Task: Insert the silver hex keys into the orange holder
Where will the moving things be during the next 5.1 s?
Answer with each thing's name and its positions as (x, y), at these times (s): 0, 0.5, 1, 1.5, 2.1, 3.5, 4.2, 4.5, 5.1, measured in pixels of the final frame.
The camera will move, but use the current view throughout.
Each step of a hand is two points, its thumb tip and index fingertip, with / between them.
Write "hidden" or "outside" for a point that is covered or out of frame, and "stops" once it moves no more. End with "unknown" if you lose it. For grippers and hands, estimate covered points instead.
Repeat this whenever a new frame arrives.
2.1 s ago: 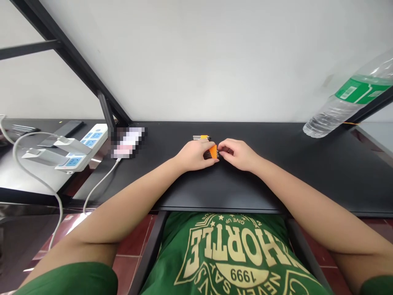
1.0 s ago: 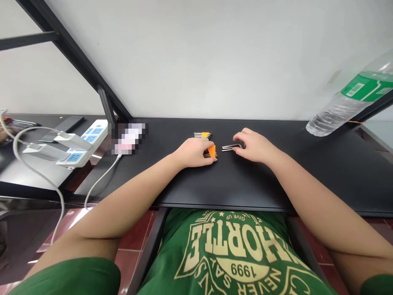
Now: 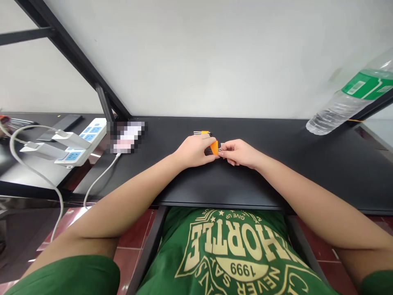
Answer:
orange hex key holder: (214, 147) (203, 147) (203, 147) (204, 146) (210, 145) (214, 150) (217, 151) (216, 151) (214, 146)
large silver hex key: hidden (226, 144) (227, 145) (230, 143) (239, 140) (223, 146) hidden hidden hidden
left hand: (218, 156)/(213, 150) (207, 155)/(202, 151) (206, 155)/(201, 151) (207, 154)/(202, 150) (212, 153)/(208, 148) (219, 160)/(214, 155) (220, 161)/(219, 148) (220, 160)/(219, 149) (219, 156)/(217, 147)
right hand: (216, 154)/(224, 158) (226, 153)/(232, 155) (233, 151)/(236, 156) (241, 142)/(238, 142) (248, 149)/(248, 146) (231, 145)/(222, 147) (242, 146)/(241, 147) (243, 149)/(243, 147) (236, 144)/(236, 147)

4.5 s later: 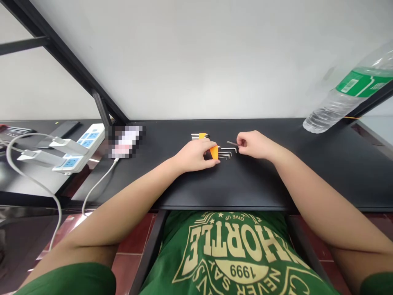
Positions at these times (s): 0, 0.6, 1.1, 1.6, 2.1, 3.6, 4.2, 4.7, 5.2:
orange hex key holder: (214, 152) (212, 148) (213, 151) (216, 154) (216, 154) (214, 151) (213, 149) (211, 149) (210, 146)
long silver hex key: (233, 143) (224, 144) (224, 146) (221, 150) hidden hidden hidden hidden hidden
medium silver hex key: (225, 152) (225, 152) (225, 152) (225, 152) (225, 152) (225, 152) (225, 152) (234, 144) (221, 146)
left hand: (218, 161)/(217, 150) (217, 158)/(215, 149) (216, 161)/(216, 149) (221, 164)/(215, 158) (220, 164)/(216, 157) (219, 160)/(214, 154) (218, 159)/(213, 152) (217, 158)/(210, 153) (216, 154)/(209, 150)
right hand: (242, 150)/(241, 148) (234, 145)/(234, 148) (233, 145)/(232, 149) (225, 152)/(220, 155) (229, 151)/(228, 149) (228, 148)/(224, 153) (231, 149)/(230, 149) (241, 152)/(242, 150) (231, 147)/(226, 150)

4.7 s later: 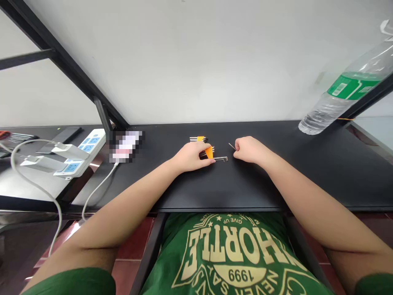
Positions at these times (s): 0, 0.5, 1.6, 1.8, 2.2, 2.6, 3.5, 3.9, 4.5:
medium silver hex key: (232, 147) (218, 149) (217, 152) hidden hidden hidden hidden hidden hidden
right hand: (239, 155)/(239, 153) (228, 150)/(223, 153) (224, 153)/(217, 159) (221, 155)/(218, 157) (227, 152)/(228, 155) (230, 155)/(230, 156) (230, 159)/(229, 159) (228, 155)/(227, 159) (221, 157)/(217, 157)

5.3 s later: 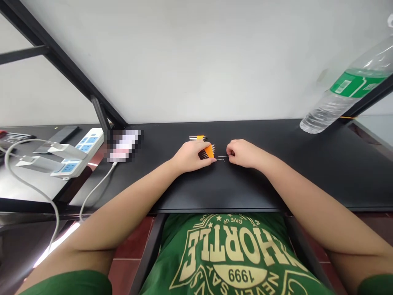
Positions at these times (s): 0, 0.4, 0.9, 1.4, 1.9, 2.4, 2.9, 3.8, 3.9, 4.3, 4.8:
right hand: (233, 158)/(232, 159) (232, 158)/(232, 158) (228, 155)/(227, 160) (227, 156)/(227, 161) (222, 158)/(219, 162) (221, 157)/(225, 163) (223, 160)/(221, 160) (226, 161)/(226, 163) (227, 160)/(225, 163) (226, 158)/(224, 162) (219, 158)/(216, 163)

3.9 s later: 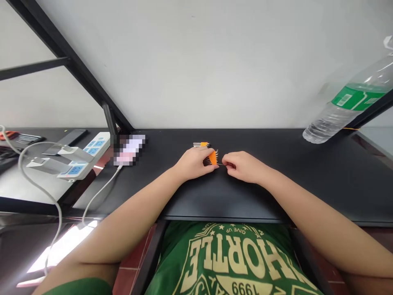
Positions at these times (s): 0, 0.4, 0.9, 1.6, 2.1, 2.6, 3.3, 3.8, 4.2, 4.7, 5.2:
orange hex key holder: (213, 158) (213, 159) (215, 160) (217, 161) (234, 148) (239, 149) (244, 147) stops
orange hex key holder: (204, 144) (204, 144) (204, 144) (204, 144) (203, 146) (205, 151) (210, 160) (214, 159) (216, 157) (217, 157) (217, 162)
bunch of silver hex keys: (197, 144) (197, 144) (197, 144) (197, 144) (206, 145) (207, 150) (213, 160) (215, 158) (211, 160) (213, 160) (213, 164)
left hand: (216, 167)/(214, 157) (217, 168)/(215, 158) (219, 170)/(217, 161) (223, 171)/(218, 146) (203, 153)/(208, 140) (206, 153)/(208, 152) (211, 150)/(211, 154) (214, 156)/(215, 149) (217, 163)/(218, 151) (217, 163)/(219, 153) (217, 164)/(219, 158)
right hand: (231, 168)/(229, 170) (230, 165)/(228, 169) (224, 166)/(220, 170) (223, 167)/(220, 165) (238, 149)/(235, 150) (241, 141)/(241, 144) (224, 160)/(220, 152) (219, 162)/(218, 158) (216, 155)/(218, 159) stops

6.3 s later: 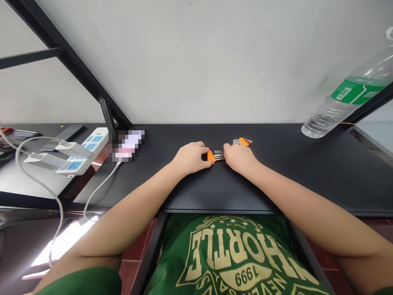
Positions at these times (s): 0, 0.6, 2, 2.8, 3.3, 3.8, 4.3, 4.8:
right hand: (231, 153)/(229, 154) (231, 152)/(234, 155) (237, 148)/(227, 147) (237, 149)/(229, 146) (236, 155)/(232, 158) (236, 152)/(235, 156) (229, 161)/(230, 158) (226, 163)/(231, 159)

